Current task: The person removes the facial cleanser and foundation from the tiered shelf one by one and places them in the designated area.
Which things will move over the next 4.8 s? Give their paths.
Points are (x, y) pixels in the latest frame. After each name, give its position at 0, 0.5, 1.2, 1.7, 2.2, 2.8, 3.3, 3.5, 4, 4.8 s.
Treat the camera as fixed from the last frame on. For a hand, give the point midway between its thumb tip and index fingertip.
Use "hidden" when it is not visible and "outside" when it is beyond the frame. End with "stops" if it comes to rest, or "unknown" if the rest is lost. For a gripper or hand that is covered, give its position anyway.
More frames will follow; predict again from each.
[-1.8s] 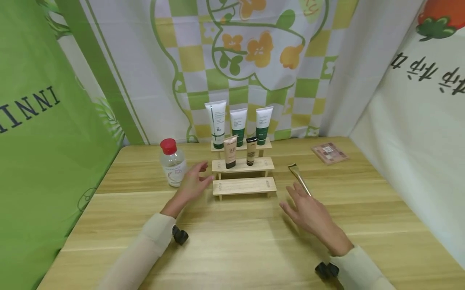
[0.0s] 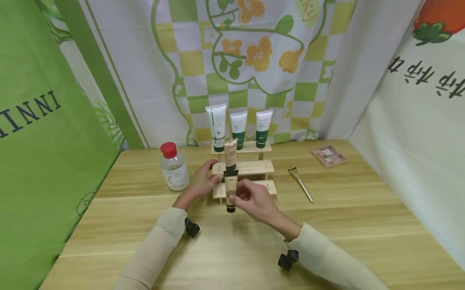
slim beige foundation tube with black cap: (231, 190) (217, 228) (212, 239) stops
pink BB cream tube: (230, 154) (230, 154) (230, 154) (230, 154) (230, 154) (230, 156) (231, 159) (232, 168) (244, 197) (232, 228)
right hand: (236, 194) (224, 230) (218, 234) (238, 168) (233, 160) (234, 160) (235, 164) (238, 171) (249, 202) (237, 229)

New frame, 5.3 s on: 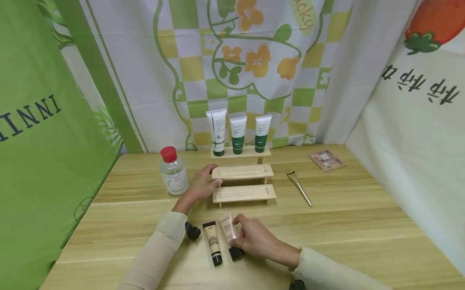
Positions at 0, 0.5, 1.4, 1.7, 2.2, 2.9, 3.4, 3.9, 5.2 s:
white and green cleanser tube: (262, 133) (262, 133) (262, 133) (262, 134) (265, 134) (268, 181) (259, 220) (256, 231) (252, 230)
right hand: (234, 233) (237, 230) (267, 135) (264, 135) (267, 136) (269, 184) (262, 223) (260, 233) (257, 232)

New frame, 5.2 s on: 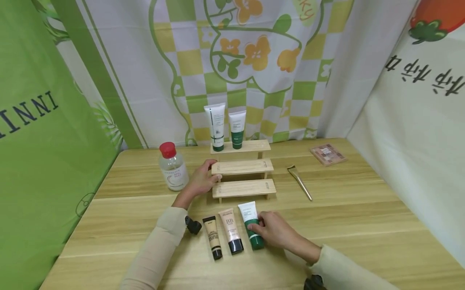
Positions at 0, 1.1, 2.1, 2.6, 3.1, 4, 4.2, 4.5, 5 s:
white and green cleanser tube: (237, 130) (237, 130) (238, 131) (252, 127) (276, 187) (272, 225) stops
right hand: (256, 227) (271, 139) (242, 139) (252, 140) (282, 198) (277, 232) stops

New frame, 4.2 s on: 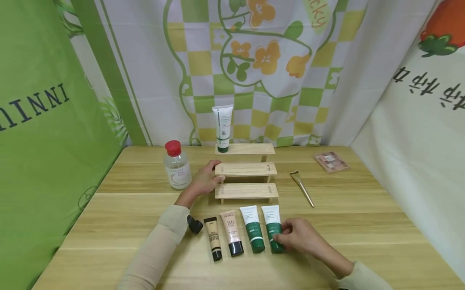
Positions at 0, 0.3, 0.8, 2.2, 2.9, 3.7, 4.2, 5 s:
tall white cleanser tube with green cap: (223, 129) (223, 129) (223, 129) (223, 129) (235, 124) (295, 204) (295, 228) (293, 227)
right hand: (278, 236) (277, 235) (277, 234) (227, 134) (236, 133) (298, 208) (297, 229) (294, 229)

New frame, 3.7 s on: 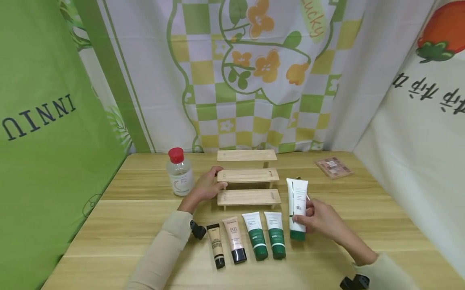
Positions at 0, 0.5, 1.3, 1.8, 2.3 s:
tall white cleanser tube with green cap: (297, 209) (297, 233) stops
right hand: (299, 213) (299, 235) (296, 235) (298, 233) (301, 231)

